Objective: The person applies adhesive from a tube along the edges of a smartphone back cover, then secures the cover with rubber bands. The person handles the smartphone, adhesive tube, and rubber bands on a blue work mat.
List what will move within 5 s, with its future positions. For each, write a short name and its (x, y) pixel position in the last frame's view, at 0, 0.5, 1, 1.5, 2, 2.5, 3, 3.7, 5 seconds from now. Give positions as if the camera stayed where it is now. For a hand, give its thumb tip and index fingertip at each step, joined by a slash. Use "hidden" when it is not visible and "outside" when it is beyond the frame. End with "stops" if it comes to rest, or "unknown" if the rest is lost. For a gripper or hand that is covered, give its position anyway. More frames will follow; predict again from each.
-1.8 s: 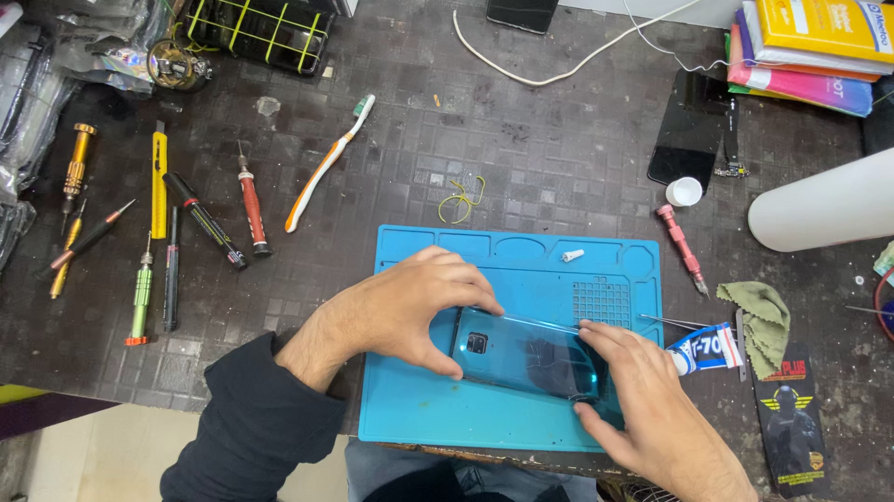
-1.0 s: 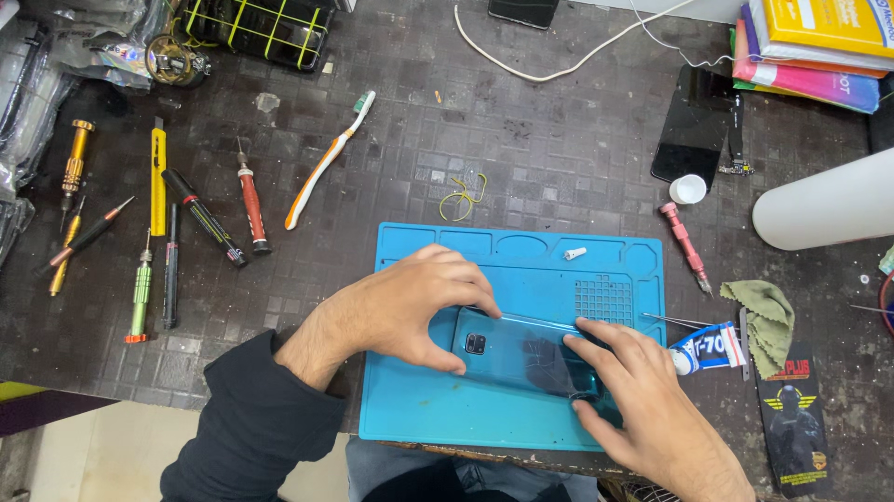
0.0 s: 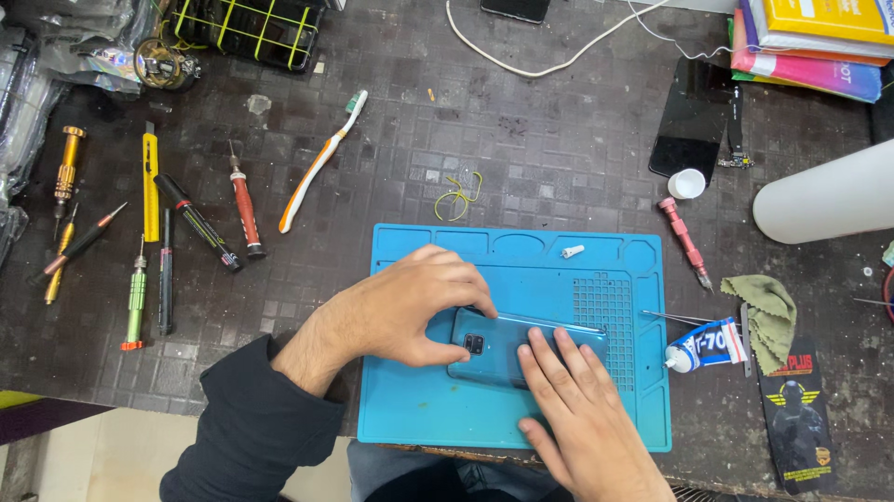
blue and white adhesive tube: (705, 344) (705, 344) (705, 344) (705, 344) (705, 344) (705, 361) (680, 385) (516, 364) (475, 332)
small white tube cap: (573, 251) (573, 251) (573, 251) (573, 251) (573, 251) (573, 251) (573, 251) (573, 251) (542, 347)
left hand: (460, 362)/(489, 317) (461, 361)/(488, 316) (463, 364)/(490, 319) (463, 364)/(490, 319) (466, 361)/(489, 319) (479, 353)/(491, 320) (496, 359)/(495, 331) (493, 418)/(488, 357) (499, 355)/(488, 323)
right hand: (521, 423)/(524, 349) (512, 417)/(529, 347) (515, 395)/(550, 329) (513, 397)/(550, 330) (538, 404)/(556, 345) (677, 379)/(689, 340) (664, 390)/(705, 364) (501, 377)/(524, 340) (532, 347)/(549, 341)

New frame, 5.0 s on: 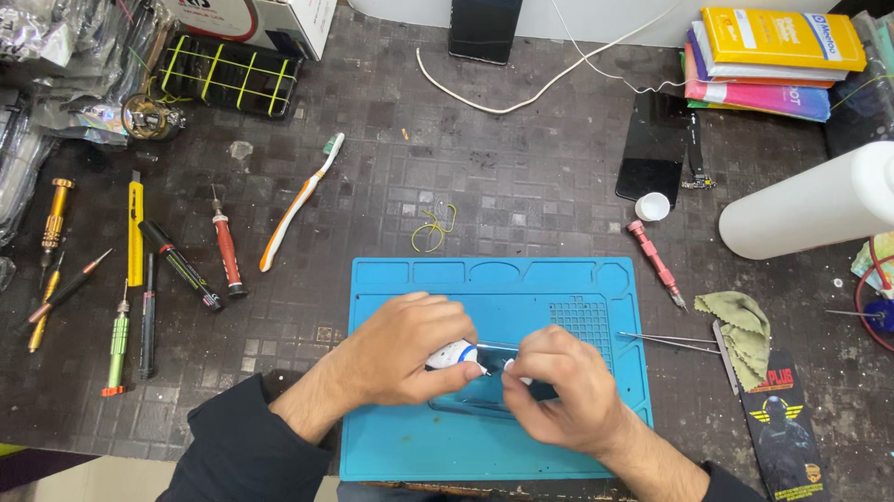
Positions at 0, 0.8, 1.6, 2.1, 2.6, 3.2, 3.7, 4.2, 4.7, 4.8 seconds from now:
blue and white adhesive tube: (447, 357) (440, 350) (439, 347) (439, 348) (442, 346) (443, 345) (447, 349) (402, 296) (138, 201) (128, 201)
small white tube cap: (514, 368) (490, 366) (485, 364) (487, 362) (490, 364) (492, 360) (481, 362) (448, 297) (147, 151) (136, 152)
left hand: (473, 378)/(463, 348) (461, 358)/(454, 344) (461, 357)/(453, 343) (461, 357)/(453, 343) (463, 365)/(456, 341) (464, 364)/(455, 336) (468, 369)/(459, 340) (430, 295)/(411, 279) (165, 180)/(132, 191) (160, 187)/(124, 192)
right hand: (506, 369)/(518, 361) (491, 372)/(504, 363) (489, 370)/(498, 359) (491, 368)/(498, 359) (487, 374)/(503, 369) (492, 368)/(511, 365) (481, 376)/(498, 371) (485, 364)/(491, 323) (499, 428)/(489, 331) (496, 423)/(490, 333)

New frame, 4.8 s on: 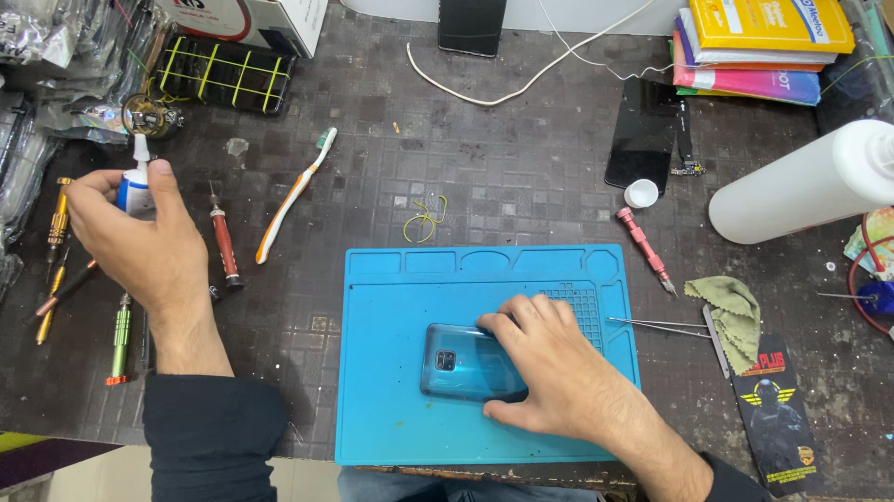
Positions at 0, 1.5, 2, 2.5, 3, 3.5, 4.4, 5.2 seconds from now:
blue and white adhesive tube: (134, 195) (136, 211) (134, 214) stops
small white tube cap: (141, 148) (161, 188) (162, 193) stops
yellow rubber band: (419, 229) (419, 229) (419, 229) (423, 229) (433, 237) (431, 236) (429, 246) (440, 255)
left hand: (165, 182)/(131, 188) (164, 216)/(98, 196) (226, 200)/(208, 191) (429, 261)/(429, 238) (427, 250)/(424, 244) (426, 241)/(414, 231) (422, 238)/(412, 240) (433, 259)/(430, 247)
right hand: (492, 411)/(485, 322) (483, 411)/(484, 328) (480, 397)/(494, 303) (487, 419)/(472, 316) (492, 426)/(463, 327) (490, 423)/(467, 325) (485, 422)/(460, 326) (481, 364)/(480, 306)

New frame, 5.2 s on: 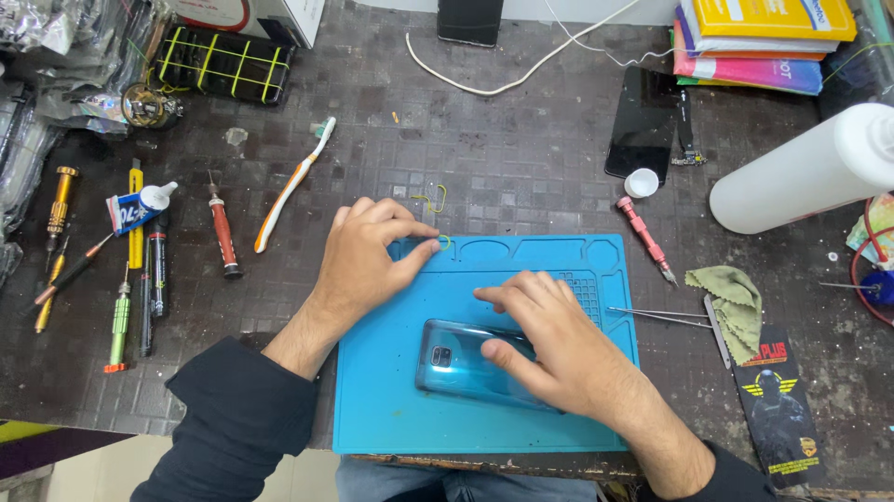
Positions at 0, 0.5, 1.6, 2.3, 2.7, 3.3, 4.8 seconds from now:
yellow rubber band: (443, 244) (433, 228) (478, 327) (472, 335) (475, 333) (484, 313) (489, 310)
left hand: (436, 248)/(432, 236) (425, 230)/(421, 221) (466, 313)/(471, 307) (466, 330)/(473, 326) (466, 331)/(467, 326) (463, 323)/(472, 301) (467, 316)/(472, 309)
right hand: (483, 352)/(482, 294) (505, 317)/(505, 281) (479, 339)/(494, 300) (496, 350)/(479, 336) (484, 359)/(480, 340) (503, 328)/(492, 314) (505, 324)/(498, 314)

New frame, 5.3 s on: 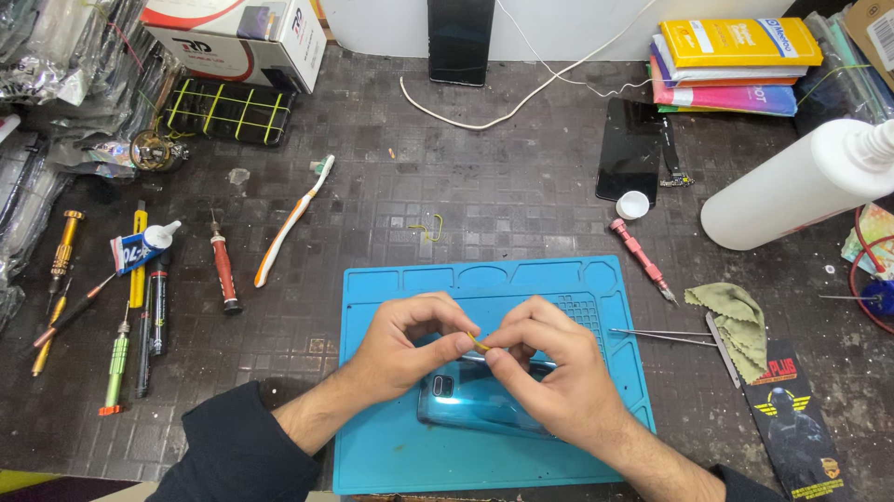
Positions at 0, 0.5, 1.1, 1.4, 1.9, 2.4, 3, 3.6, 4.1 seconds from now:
yellow rubber band: (478, 344) (478, 350) (471, 375) (477, 362) (487, 341) (522, 331) (493, 366) (472, 345) (476, 336)
left hand: (465, 342)/(472, 335) (468, 349)/(472, 346) (475, 378)/(471, 380) (472, 381)/(475, 379) (468, 368)/(465, 406) (480, 356)/(483, 332) (468, 340)/(487, 380) (455, 335)/(468, 331) (453, 328)/(468, 315)
right hand: (492, 359)/(488, 351) (486, 362)/(486, 352) (486, 383)/(479, 365) (486, 385)/(491, 374) (508, 352)/(526, 349) (532, 347)/(546, 339) (500, 374)/(508, 361) (483, 383)/(484, 369) (500, 351)/(506, 339)

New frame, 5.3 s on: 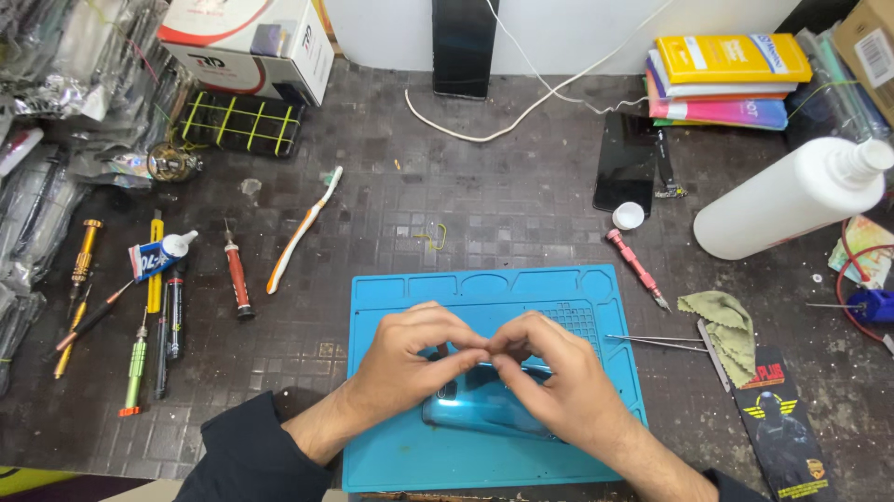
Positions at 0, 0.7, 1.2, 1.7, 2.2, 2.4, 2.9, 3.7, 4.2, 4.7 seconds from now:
yellow rubber band: (489, 354) (490, 368) (497, 404) (489, 393) (490, 402) (481, 407) (484, 408) (502, 404) (509, 407) (523, 404)
left hand: (480, 357)/(483, 344) (456, 373)/(469, 366) (489, 388)/(496, 382) (463, 382)/(477, 376) (464, 384)/(476, 379) (451, 382)/(465, 381) (461, 383)/(470, 380) (500, 405)/(500, 398) (504, 404)/(506, 394) (510, 406)/(514, 392)
right hand: (497, 360)/(497, 345) (495, 410)/(503, 369) (521, 416)/(523, 409) (501, 410)/(504, 372) (487, 420)/(491, 396) (486, 428)/(492, 393) (492, 418)/(495, 407) (502, 411)/(503, 405) (501, 411)/(505, 406) (516, 410)/(520, 407)

